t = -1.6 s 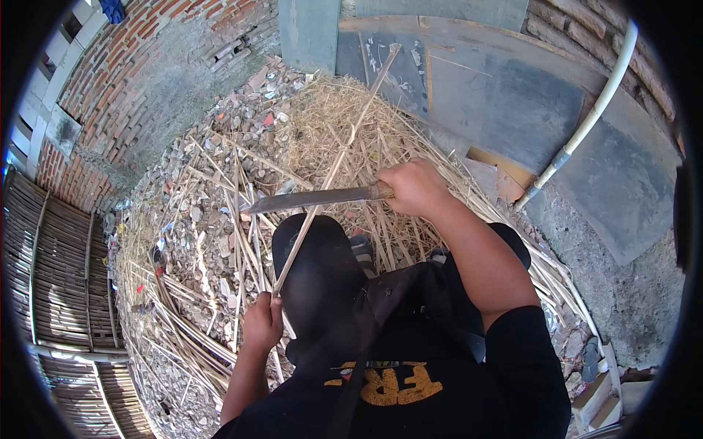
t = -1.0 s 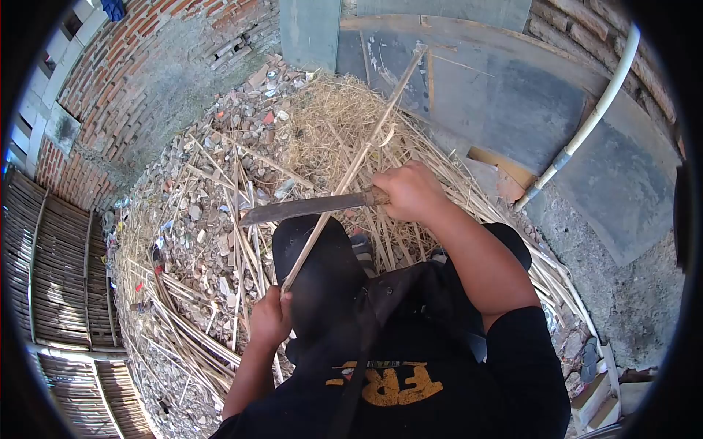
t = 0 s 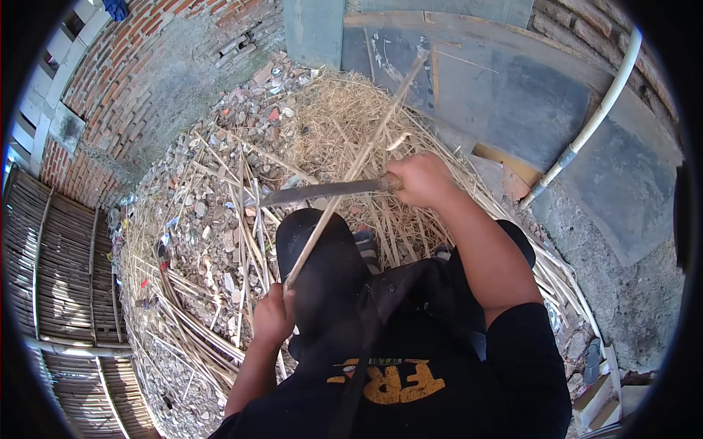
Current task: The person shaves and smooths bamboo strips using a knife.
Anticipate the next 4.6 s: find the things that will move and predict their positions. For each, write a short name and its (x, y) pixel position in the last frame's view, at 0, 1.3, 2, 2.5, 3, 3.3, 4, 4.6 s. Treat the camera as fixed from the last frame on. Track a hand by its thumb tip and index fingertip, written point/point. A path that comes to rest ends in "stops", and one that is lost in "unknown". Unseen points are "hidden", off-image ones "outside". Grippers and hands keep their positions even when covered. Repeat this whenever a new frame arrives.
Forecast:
long knife with wooden handle: (333, 189) (329, 180) (325, 182) (328, 188) (349, 151) (341, 162) (338, 167) (332, 171)
flat bamboo strip: (354, 170) (346, 160) stops
right hand: (401, 188)/(399, 180) (390, 189)/(391, 171) (390, 181)/(391, 165) (393, 187)/(395, 169) (408, 170)/(412, 156) (404, 175)/(406, 162) (406, 175)/(408, 164) (401, 180)/(400, 171)

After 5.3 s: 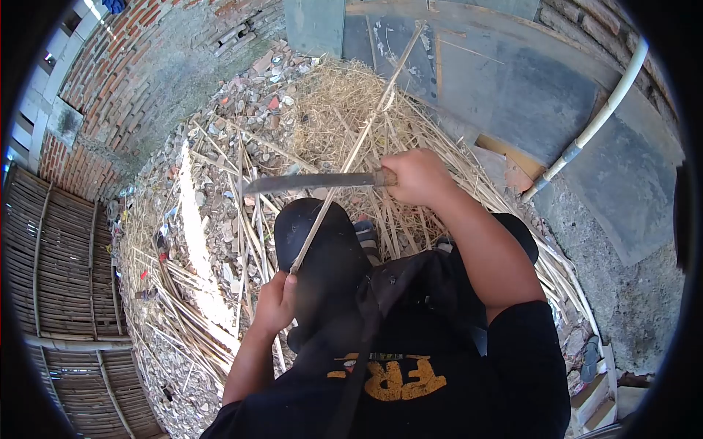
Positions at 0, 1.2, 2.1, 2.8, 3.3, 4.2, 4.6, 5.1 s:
long knife with wooden handle: (324, 180) (312, 192) (324, 176) (305, 195) (330, 149) (308, 208) (310, 191) (332, 157)
flat bamboo strip: (355, 151) (350, 156) (347, 147) (356, 130) (365, 125) (368, 148) (351, 132) (359, 143)
left hand: (294, 275)/(287, 289) (295, 275)/(285, 287) (299, 259)/(293, 276) (310, 251)/(308, 267) (307, 256)/(305, 270) (310, 261)/(304, 271) (304, 258)/(304, 268) (299, 270)/(295, 282)
right hand: (395, 182)/(392, 169) (377, 198)/(378, 188) (390, 181)/(390, 171) (378, 190)/(380, 179) (404, 170)/(401, 155) (379, 194)/(378, 185) (381, 190)/(381, 180) (399, 174)/(398, 161)

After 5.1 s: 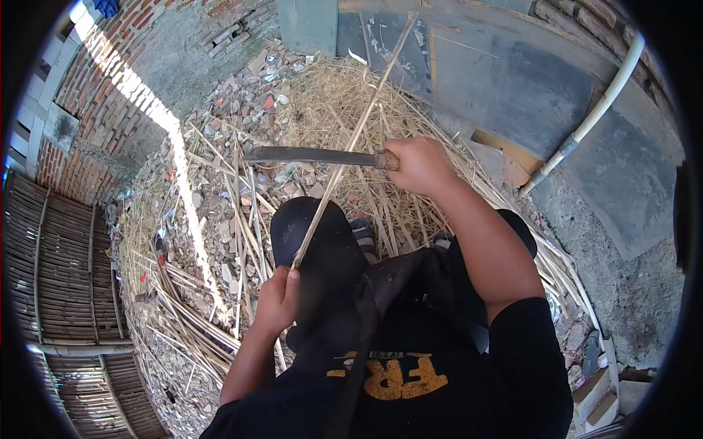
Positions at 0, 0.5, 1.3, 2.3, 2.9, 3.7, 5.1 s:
long knife with wooden handle: (325, 156) (325, 178) (341, 138) (369, 103) (394, 66) (497, 77) (509, 217)
flat bamboo strip: (354, 140) (355, 160) (355, 167) (350, 170) (293, 160) (269, 221) (269, 221)
left hand: (295, 270)/(292, 282) (288, 287)/(283, 300) (283, 292)/(278, 304) (282, 303)/(264, 291) (268, 295)/(258, 291) (275, 320)/(252, 316) (289, 315)/(283, 314)
right hand: (393, 171)/(393, 158) (395, 179)/(391, 167) (409, 158)/(407, 148) (424, 142)/(425, 130) (425, 119)/(434, 109) (509, 137)/(516, 133) (517, 247)/(522, 245)

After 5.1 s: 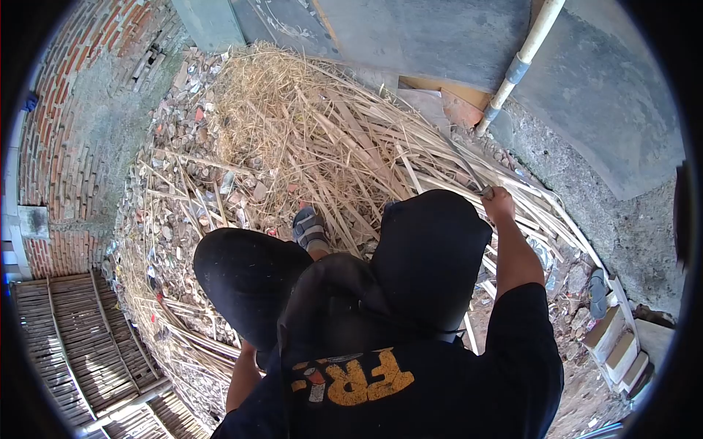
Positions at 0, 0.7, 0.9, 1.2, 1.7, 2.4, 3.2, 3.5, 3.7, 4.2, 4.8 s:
long knife with wooden handle: (467, 166) (464, 165) (461, 172) (466, 180) (473, 174) (489, 129) (673, 169) hidden hidden (555, 108) (516, 131)
long pale bamboo strip: hidden hidden hidden hidden (483, 173) (474, 140) (526, 106) (488, 55) (417, 49) (290, 74) (283, 117)
thin bamboo sliver: hidden hidden hidden hidden hidden (411, 110) (473, 65) (446, 43) (448, 54) (255, 101) (311, 97)
left hand: (263, 323)/(261, 322) (261, 325)/(260, 324) (261, 325)/(261, 324) (265, 325)/(265, 323) (267, 316)/(269, 315) (251, 298)/(255, 297) (190, 248)/(189, 243) (179, 213)/(159, 197) (183, 193)/(141, 166) (162, 201)/(166, 195) (164, 235)/(154, 211)
right hand: (483, 199)/(489, 193) (485, 190)/(490, 187) (484, 202)/(489, 196) (488, 210)/(492, 199) (498, 205)/(505, 199) (543, 164)/(549, 149) unknown

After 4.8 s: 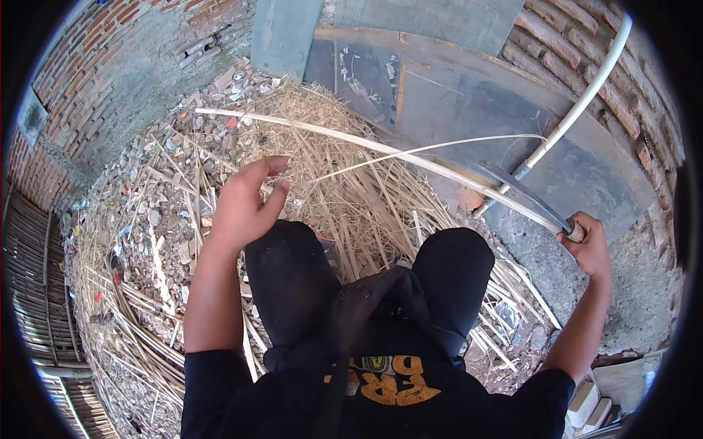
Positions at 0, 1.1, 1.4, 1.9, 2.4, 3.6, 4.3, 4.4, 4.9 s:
long knife with wooden handle: (532, 195) (548, 147) (507, 182) (494, 176) (488, 164) (310, 182) (310, 187) (309, 186) (309, 197)
long pale bamboo strip: (395, 153) (231, 163) (215, 192) (132, 209) (149, 213) (323, 181) (326, 194) stops
thin bamboo sliver: (423, 148) (304, 222) (281, 230) hidden hidden hidden hidden hidden hidden
left hand: (281, 188)/(281, 162) (222, 176)/(220, 158) (190, 216)/(186, 218) (119, 274)/(116, 275) (142, 283)/(123, 273) (269, 286)/(264, 302) (273, 283)/(266, 298) (271, 283)/(264, 299) (272, 288)/(263, 303)
right hand: (561, 237)/(571, 233) (554, 208)/(557, 200) (536, 230)/(542, 223) (517, 225)/(525, 221) (508, 219)/(513, 211) (365, 204)/(370, 189) (367, 206)/(365, 199) (367, 207)/(365, 199) (369, 212)/(368, 202)

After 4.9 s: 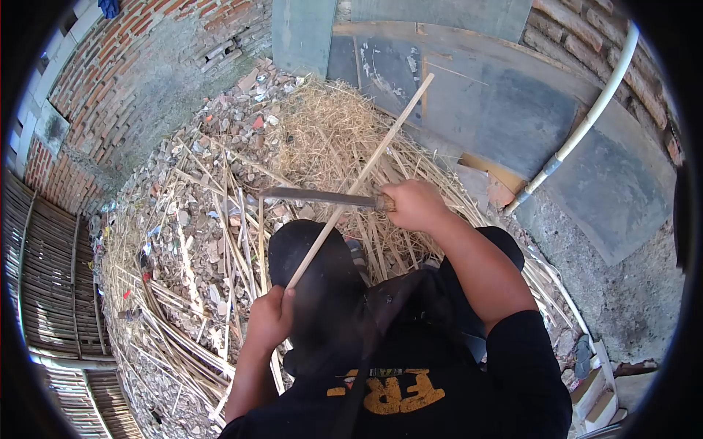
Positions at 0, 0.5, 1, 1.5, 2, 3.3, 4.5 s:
long knife with wooden handle: (330, 198) (330, 210) (340, 193) (358, 167) (345, 184) (339, 179) (351, 183)
long pale bamboo strip: (349, 195) (357, 199) (361, 201) (360, 192) (356, 184) (346, 190) (369, 201)
right hand: (392, 212)/(390, 201) (396, 216)/(396, 206) (405, 202)/(403, 191) (413, 197)/(416, 185) (403, 205)/(403, 189) (396, 202)/(393, 193) (416, 197)/(413, 186)

